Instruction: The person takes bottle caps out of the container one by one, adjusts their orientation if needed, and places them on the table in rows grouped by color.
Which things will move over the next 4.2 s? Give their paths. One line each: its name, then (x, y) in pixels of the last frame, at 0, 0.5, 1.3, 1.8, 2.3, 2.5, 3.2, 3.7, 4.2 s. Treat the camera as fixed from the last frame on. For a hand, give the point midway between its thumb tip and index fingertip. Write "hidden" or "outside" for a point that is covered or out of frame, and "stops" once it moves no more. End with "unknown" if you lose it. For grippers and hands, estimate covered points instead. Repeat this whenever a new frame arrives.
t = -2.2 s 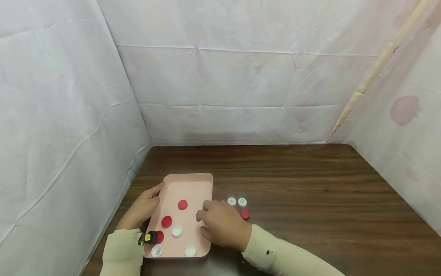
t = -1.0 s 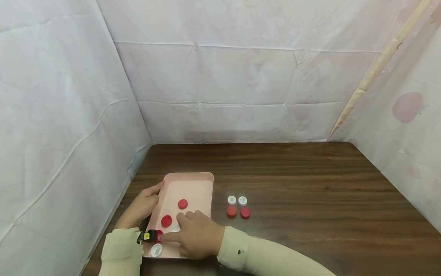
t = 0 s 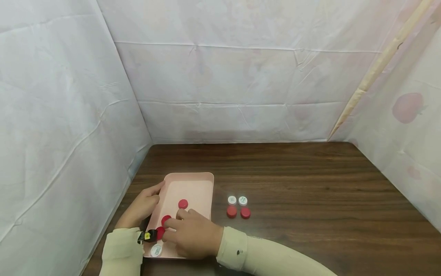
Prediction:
red bottle cap: (161, 232) (162, 233) (176, 245) hidden hidden hidden (223, 226) (237, 218) (247, 213)
right hand: (168, 246) (165, 249) (172, 250) (178, 243) (186, 240) (192, 239) (220, 232) (234, 223) (244, 217)

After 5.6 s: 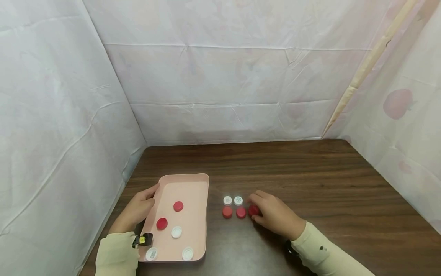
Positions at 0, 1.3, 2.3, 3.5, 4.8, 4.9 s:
right hand: (249, 212) (251, 215) (221, 218) (182, 239) (173, 251) (173, 251)

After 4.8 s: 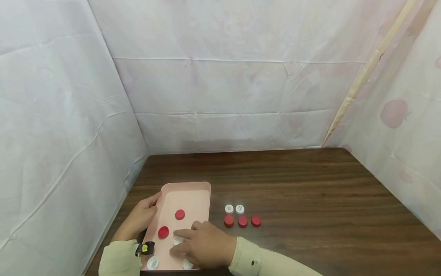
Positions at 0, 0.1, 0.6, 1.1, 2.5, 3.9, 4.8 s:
white bottle cap: (178, 241) (178, 241) (180, 241) (188, 233) (212, 223) (250, 202) (253, 206)
right hand: (175, 258) (175, 258) (177, 259) (180, 251) (208, 224) (247, 204) (253, 209)

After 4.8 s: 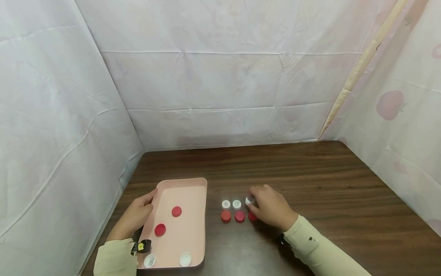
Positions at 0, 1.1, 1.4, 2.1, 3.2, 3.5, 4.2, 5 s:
right hand: (250, 205) (251, 207) (250, 206) (231, 207) (202, 216) (196, 218) (183, 219) (175, 226)

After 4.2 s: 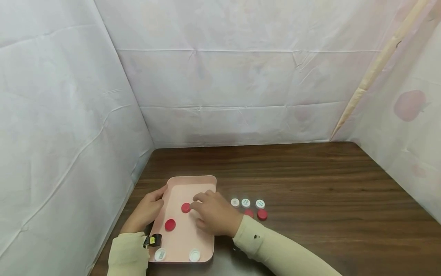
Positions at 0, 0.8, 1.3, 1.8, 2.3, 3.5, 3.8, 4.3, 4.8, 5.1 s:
red bottle cap: (186, 208) (185, 208) (190, 217) (195, 224) (198, 218) (242, 213) (251, 213) (268, 208) (274, 208) (274, 209)
right hand: (192, 216) (185, 222) (189, 223) (192, 225) (195, 222) (238, 218) (250, 219) (264, 212) (272, 212) (272, 213)

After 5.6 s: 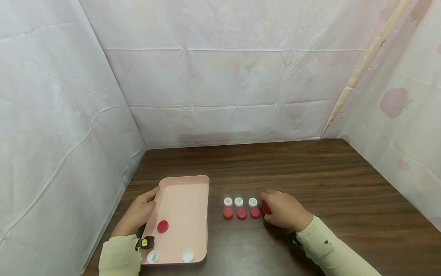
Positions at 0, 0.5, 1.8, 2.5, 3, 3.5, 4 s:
right hand: (266, 213) (264, 212) (231, 217) (206, 227) (192, 243) (188, 250) (188, 252)

